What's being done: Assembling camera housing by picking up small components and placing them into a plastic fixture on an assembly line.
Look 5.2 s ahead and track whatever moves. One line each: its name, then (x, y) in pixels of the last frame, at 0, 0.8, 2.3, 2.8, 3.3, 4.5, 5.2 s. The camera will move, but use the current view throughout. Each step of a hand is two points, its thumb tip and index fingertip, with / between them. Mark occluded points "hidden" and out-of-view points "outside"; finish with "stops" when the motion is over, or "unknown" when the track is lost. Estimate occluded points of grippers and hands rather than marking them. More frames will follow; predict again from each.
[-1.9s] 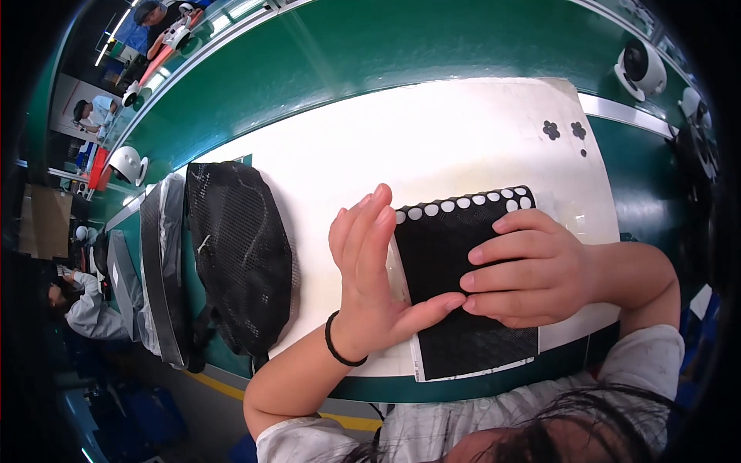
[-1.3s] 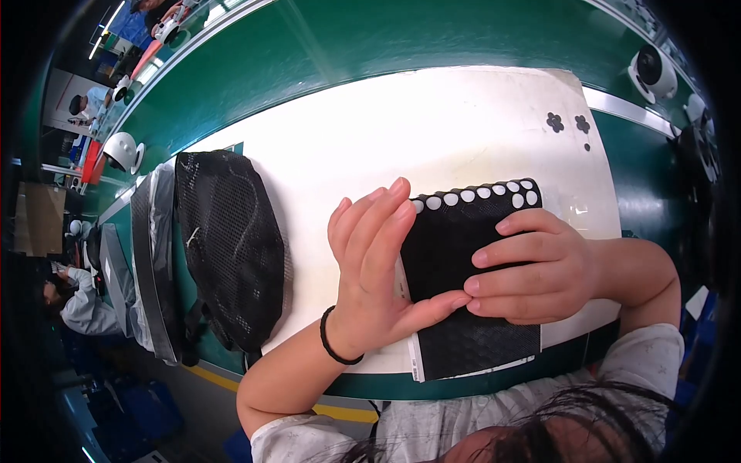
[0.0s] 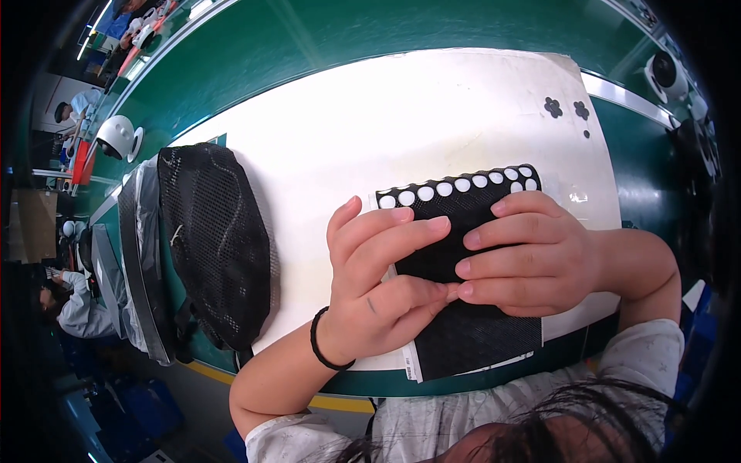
left hand: (446, 290)/(434, 297) (442, 288)/(436, 295) (437, 285)/(427, 295) (434, 285)/(428, 295) (438, 287)/(418, 300) (438, 288)/(437, 273) (430, 289)/(441, 276)

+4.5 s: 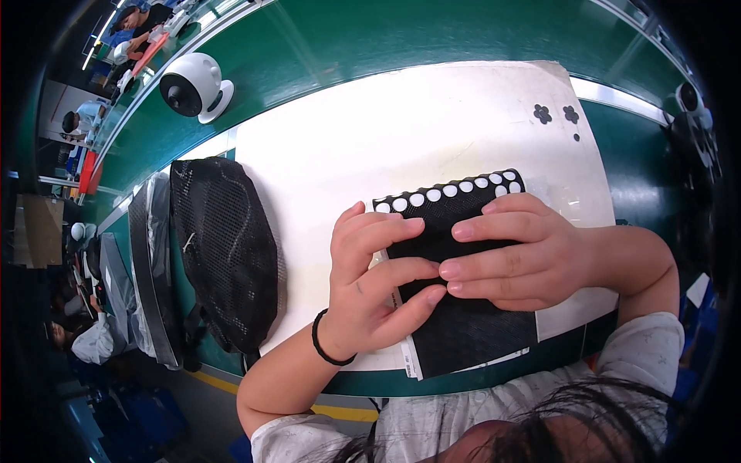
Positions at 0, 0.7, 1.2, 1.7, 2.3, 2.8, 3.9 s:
right hand: (492, 282)/(463, 282) (494, 283)/(467, 280) (504, 275)/(478, 282) (505, 290)/(482, 288) (505, 282)/(477, 292) (504, 279)/(477, 288) (519, 290)/(494, 287)

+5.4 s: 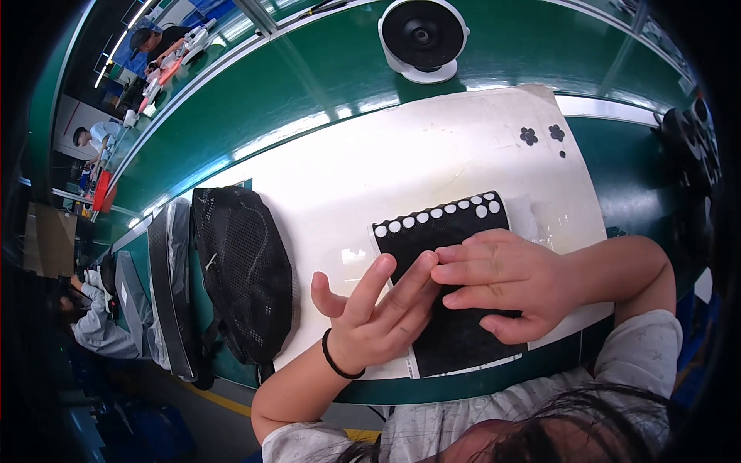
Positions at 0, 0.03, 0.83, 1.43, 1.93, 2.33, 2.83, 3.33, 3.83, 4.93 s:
right hand: (492, 319)/(449, 300) (492, 317)/(451, 299) (495, 300)/(462, 306) (497, 288)/(460, 289) (500, 288)/(462, 285) (497, 287)/(460, 282) (493, 292)/(459, 283) (492, 292)/(458, 280) (498, 288)/(456, 284) (491, 293)/(467, 267)

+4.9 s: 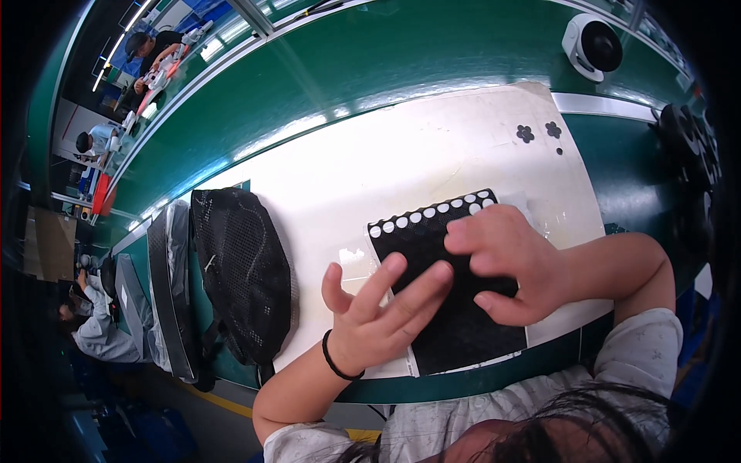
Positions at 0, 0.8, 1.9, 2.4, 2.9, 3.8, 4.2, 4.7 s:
left hand: (426, 294)/(433, 279) (444, 323)/(477, 309) (447, 329)/(486, 322) (440, 325)/(485, 323) (452, 336)/(485, 322) (420, 319)/(482, 318) stops
right hand: (487, 290)/(462, 264) (488, 315)/(469, 312) (496, 325)/(490, 325) (495, 328)/(489, 327) unknown

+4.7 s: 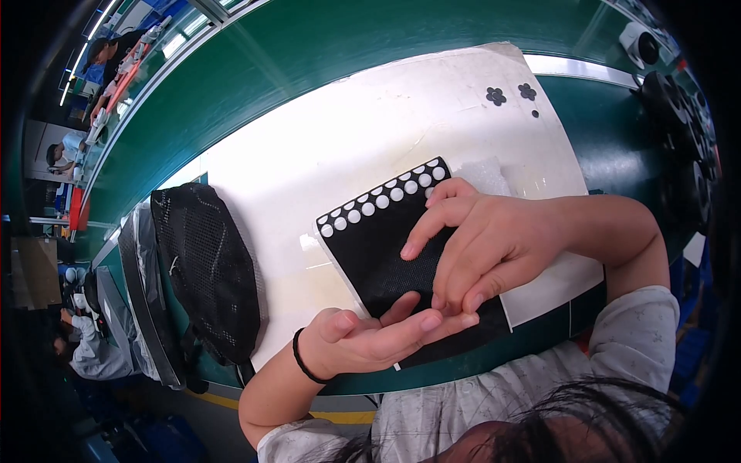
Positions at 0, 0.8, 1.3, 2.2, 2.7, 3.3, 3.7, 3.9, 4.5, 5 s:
left hand: (394, 305)/(465, 305) (413, 309)/(463, 309) (396, 307)/(465, 309) (425, 321)/(462, 304) (424, 318)/(458, 299) (421, 322)/(457, 302) (422, 321)/(459, 304) (423, 321)/(460, 304) (413, 317)/(469, 312) (415, 316)/(468, 318)
right hand: (472, 308)/(464, 308) (472, 310)/(466, 310) (471, 310)/(461, 307) (482, 299)/(465, 304) (480, 294)/(468, 290) (475, 290)/(469, 289) (477, 296)/(467, 292) (476, 296)/(467, 294) (479, 320)/(478, 314) (482, 325)/(485, 320)

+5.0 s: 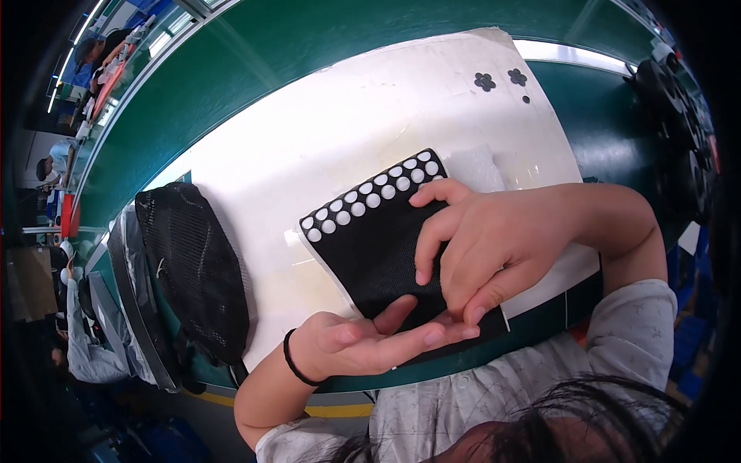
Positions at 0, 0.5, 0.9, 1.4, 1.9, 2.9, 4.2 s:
left hand: (406, 311)/(460, 313) (406, 316)/(461, 314) (401, 318)/(467, 313) (397, 314)/(465, 312) (392, 310)/(464, 313) (393, 307)/(465, 307) (399, 307)/(479, 359)

